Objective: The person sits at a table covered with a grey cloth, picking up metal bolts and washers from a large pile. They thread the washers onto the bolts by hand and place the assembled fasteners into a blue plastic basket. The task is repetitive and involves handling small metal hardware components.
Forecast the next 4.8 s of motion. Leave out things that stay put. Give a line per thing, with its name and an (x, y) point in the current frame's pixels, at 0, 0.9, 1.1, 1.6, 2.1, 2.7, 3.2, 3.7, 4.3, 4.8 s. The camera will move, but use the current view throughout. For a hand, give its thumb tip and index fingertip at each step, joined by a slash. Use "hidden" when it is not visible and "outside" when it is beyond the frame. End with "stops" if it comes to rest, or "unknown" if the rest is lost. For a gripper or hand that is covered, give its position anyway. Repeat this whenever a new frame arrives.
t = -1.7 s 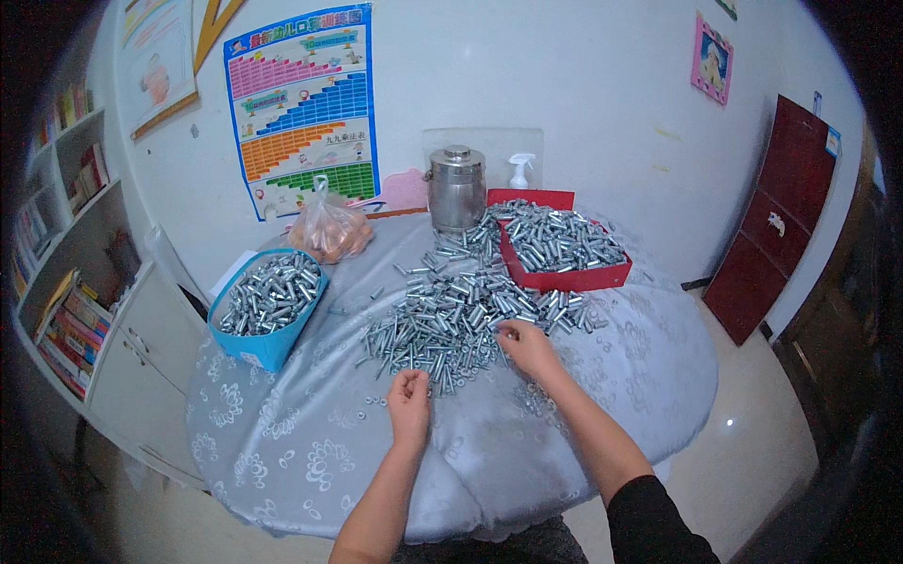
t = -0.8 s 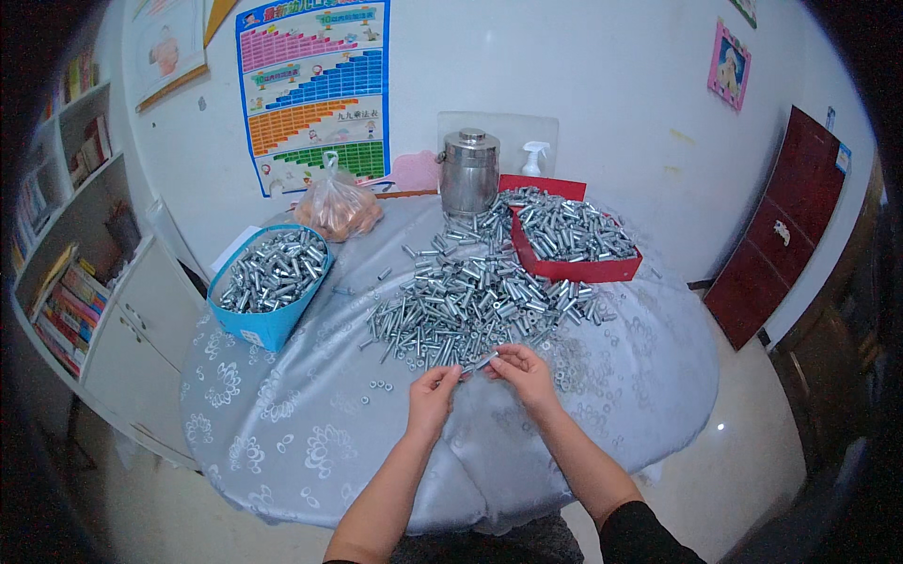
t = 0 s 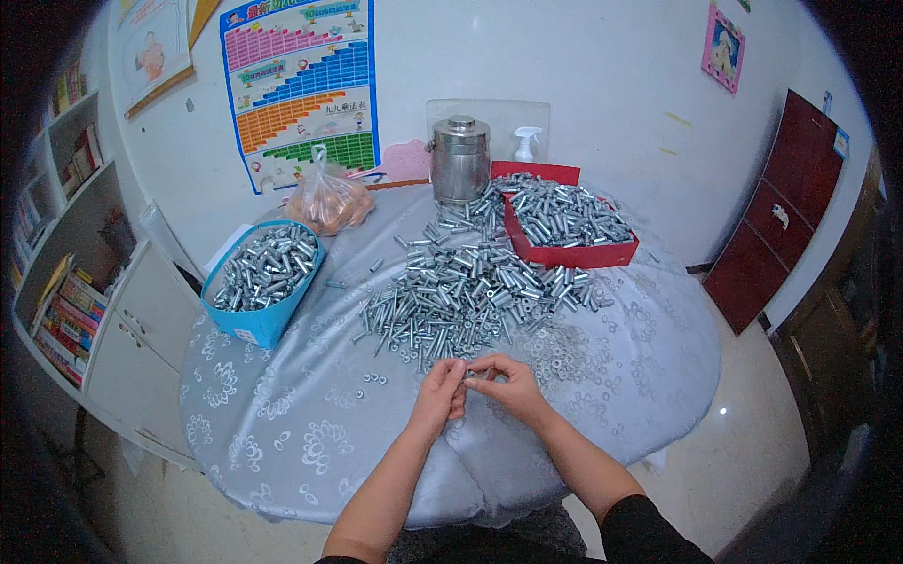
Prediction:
silver metal bolt: (464, 375) (464, 377) (468, 378) (469, 384) (477, 369) (478, 368) (481, 372) (439, 367) (328, 408) (369, 411)
silver metal sleeve: (468, 374) (462, 378) (465, 378) (468, 384) (475, 369) (476, 370) (481, 372) (439, 367) (328, 408) (369, 411)
left hand: (460, 365)/(467, 370) (458, 368)/(457, 376) (460, 370)/(460, 380) (466, 375)/(466, 381) (465, 373)/(471, 371) (462, 372)/(468, 373) (466, 374)/(471, 380) (419, 368)/(427, 375) (315, 416)/(322, 421) (352, 416)/(360, 421)
right hand: (471, 384)/(470, 370) (525, 397)/(522, 387) (513, 390)/(515, 382) (484, 385)/(484, 377) (517, 359)/(516, 354) (510, 368)/(511, 363) (500, 367)/(499, 361) (455, 369)/(451, 354) (373, 400)/(370, 393) (388, 406)/(379, 394)

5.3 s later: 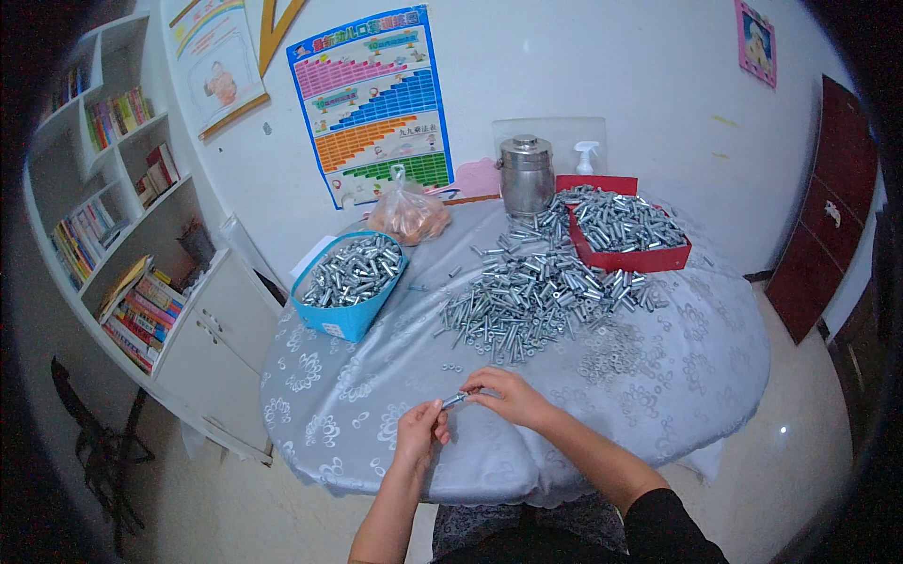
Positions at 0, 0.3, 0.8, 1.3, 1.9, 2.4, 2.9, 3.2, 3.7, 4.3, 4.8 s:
silver metal bolt: (453, 400) (462, 394) (456, 384) (396, 336) hidden hidden hidden hidden hidden hidden hidden
silver metal sleeve: (453, 400) (460, 396) (454, 384) (396, 336) hidden hidden hidden hidden hidden hidden hidden
small hex nut: (466, 393) (474, 389) (464, 377) (402, 329) hidden hidden hidden hidden hidden hidden hidden
silver metal bolt: hidden hidden hidden hidden hidden hidden (460, 354) (462, 372) (469, 382) (497, 404) (492, 402)
silver metal sleeve: hidden hidden hidden hidden hidden hidden hidden hidden (503, 346) (503, 401) (491, 402)
left hand: (438, 401)/(445, 410) (445, 395)/(452, 407) (439, 384)/(449, 393) (383, 344)/(391, 349) (422, 322)/(419, 320) (488, 334)/(479, 339) (465, 361)/(464, 367) (463, 378)/(462, 382) (464, 383)/(468, 386) (487, 396)/(498, 400) (480, 396)/(491, 403)
right hand: (472, 398)/(469, 390) (480, 383)/(480, 392) (483, 375)/(472, 381) (509, 364)/(499, 372) (543, 339)/(535, 343) (547, 340)/(545, 340) (523, 307)/(526, 291) (515, 308)/(522, 298) (517, 348)/(512, 339) (508, 406)/(502, 394) (563, 353)/(568, 347)

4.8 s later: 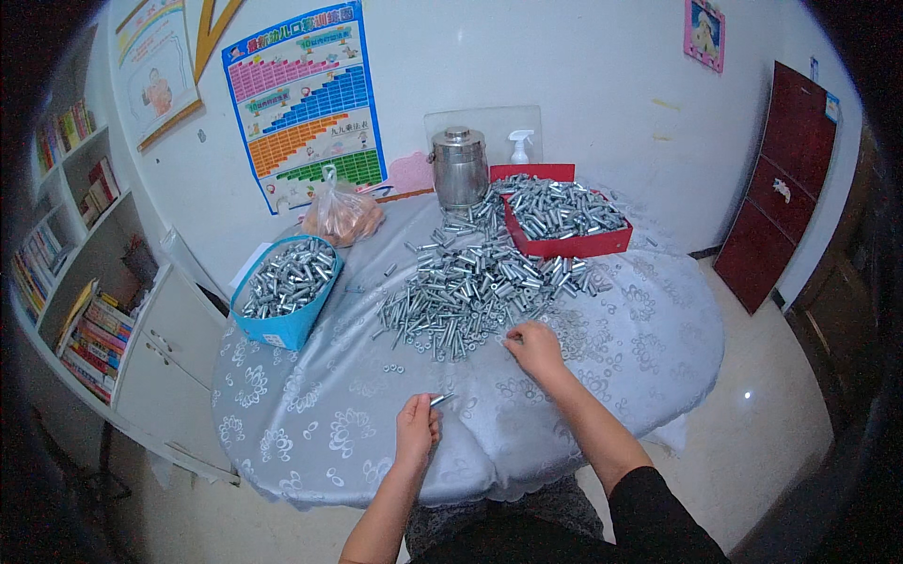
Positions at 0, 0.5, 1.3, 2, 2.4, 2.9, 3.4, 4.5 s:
silver metal bolt: (439, 400) (437, 401) (456, 408) (453, 402) (456, 402) (442, 404) (409, 404) (421, 404)
silver metal sleeve: (437, 400) (436, 403) (456, 408) (451, 403) (454, 402) (441, 405) (408, 405) (420, 406)
small hex nut: hidden hidden hidden hidden hidden hidden (401, 368) (430, 397)
left hand: (425, 395)/(438, 401) (424, 396)/(437, 402) (445, 400)/(456, 405) (438, 398)/(448, 403) (441, 398)/(451, 403) (428, 400)/(440, 407) (394, 403)/(409, 411) (407, 401)/(416, 409)
right hand: (506, 345)/(511, 338) (484, 365)/(487, 359) (472, 404)/(469, 397) (525, 360)/(528, 355) (473, 388)/(471, 385) (452, 392)/(449, 390) (410, 376)/(414, 366) (431, 393)/(437, 399)

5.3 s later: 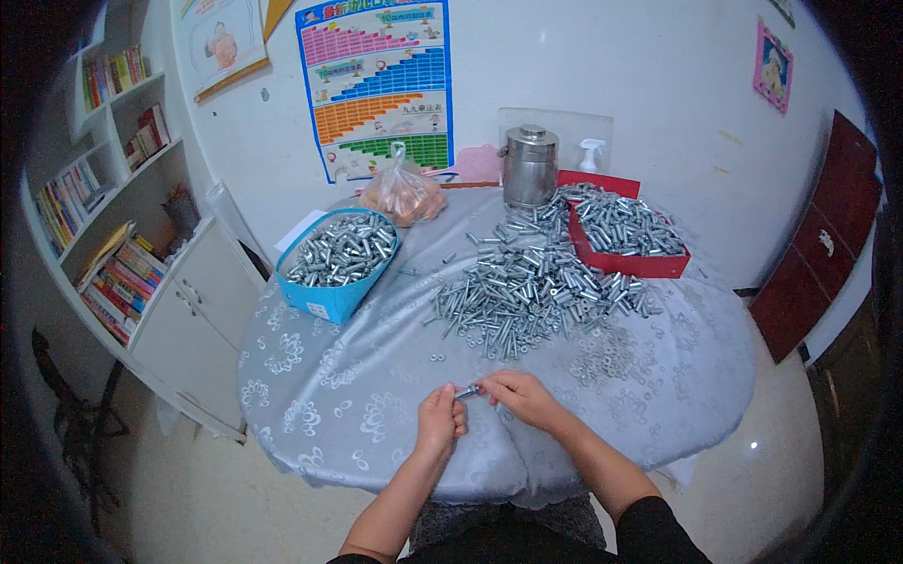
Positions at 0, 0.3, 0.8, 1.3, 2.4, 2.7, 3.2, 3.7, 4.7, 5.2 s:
silver metal bolt: (466, 392) (431, 362) (341, 258) hidden hidden hidden hidden hidden hidden hidden
silver metal sleeve: (464, 392) (428, 364) (341, 260) hidden hidden hidden hidden hidden hidden hidden
small hex nut: (477, 388) (439, 358) hidden hidden hidden hidden hidden hidden hidden hidden
silver metal bolt: hidden hidden hidden hidden (452, 367) (464, 377) (492, 390) (496, 394) (506, 400) (500, 395)
silver metal sleeve: hidden hidden hidden hidden hidden (526, 341) (505, 387) (492, 393) stops
left hand: (448, 383)/(459, 392) (412, 360)/(424, 365) (347, 266)/(341, 255) (444, 333)/(440, 331) (453, 371)/(442, 352) (464, 380)/(453, 368) (477, 391)/(480, 387) (479, 395)/(483, 394) (492, 400)/(497, 402) (482, 397)/(488, 399)
right hand: (488, 384)/(484, 395) (509, 372)/(501, 385) (521, 361)/(511, 372) (519, 364)/(514, 370) (536, 285)/(544, 288) (531, 340)/(533, 328) (509, 394)/(512, 381) (564, 383)/(566, 371) (527, 398)/(524, 390) (575, 381)/(578, 373)

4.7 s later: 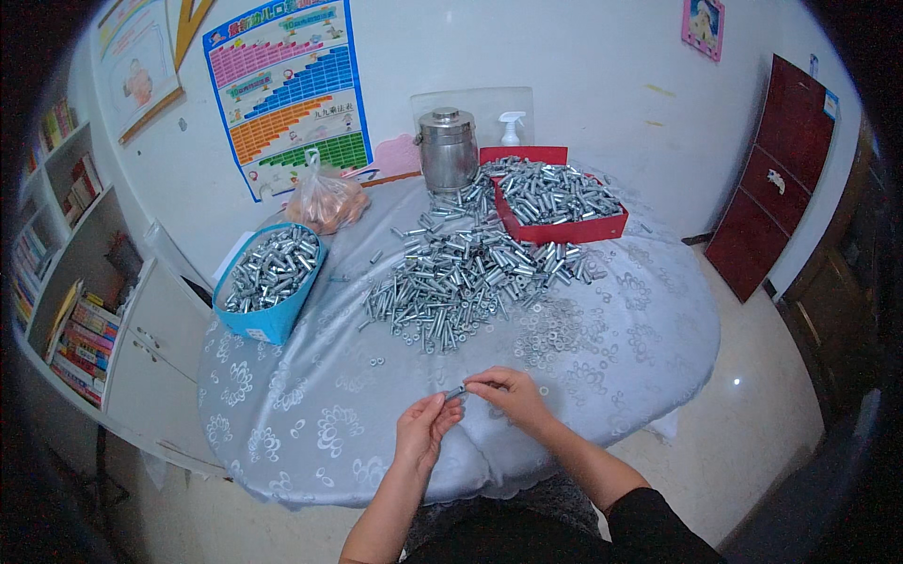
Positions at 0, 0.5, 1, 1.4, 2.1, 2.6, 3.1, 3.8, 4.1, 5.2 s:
silver metal bolt: (453, 393) (447, 389) (452, 392) (452, 394) (391, 393) (390, 395) (401, 391) (411, 384) (415, 382) hidden
silver metal sleeve: (451, 393) (445, 390) (449, 392) (450, 394) (390, 394) (388, 395) (400, 392) (410, 386) (412, 384) hidden
small hex nut: hidden hidden hidden hidden (381, 361) (384, 358) (411, 384) (421, 377) (423, 375) hidden
left hand: (439, 396)/(445, 396) (429, 394)/(435, 396) (433, 396)/(439, 396) (432, 398)/(439, 400) (375, 404)/(386, 404) (372, 405)/(381, 405) (382, 402)/(392, 404) (395, 391)/(401, 393) (396, 390)/(402, 391) (378, 331)/(373, 327)
right hand: (473, 389)/(470, 381) (522, 362)/(524, 353) (507, 368)/(505, 362) (470, 384)/(464, 379) (404, 372)/(401, 360) (391, 365)/(391, 356) (422, 387)/(414, 376) (442, 376)/(434, 379) (442, 371)/(429, 372) (466, 345)/(457, 354)

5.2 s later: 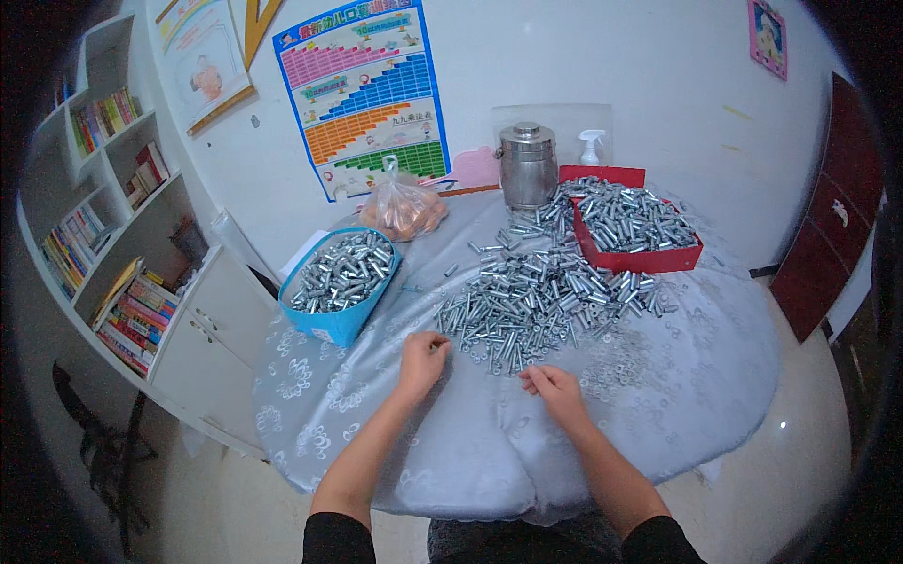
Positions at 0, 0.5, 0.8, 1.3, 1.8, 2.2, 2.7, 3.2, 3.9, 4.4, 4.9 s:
silver metal bolt: hidden hidden (453, 357) (466, 389) (497, 408) (500, 426) (511, 425) (512, 425) (522, 431) stops
silver metal sleeve: hidden hidden hidden (538, 313) (523, 399) (507, 428) (506, 425) (509, 426) (520, 432) stops
small metal washer: hidden hidden hidden hidden hidden hidden hidden (581, 417) (537, 427) (534, 426) (528, 424)
left hand: (446, 344)/(441, 340) (461, 341)/(455, 343) (451, 361)/(445, 365) (454, 397)/(451, 397) (481, 414)/(479, 413) (494, 426)/(497, 422) (493, 429)/(497, 425) (497, 429)/(500, 424) (506, 432)/(514, 430) stops
right hand: (533, 369)/(522, 377) (537, 366)/(530, 369) (538, 334)/(544, 329) (532, 319)/(539, 310) (523, 409)/(517, 385) (514, 434)/(504, 417) (583, 402)/(583, 393) (583, 422)/(589, 413) (545, 426)/(542, 421) (542, 421)/(530, 422) (538, 421)/(529, 417)

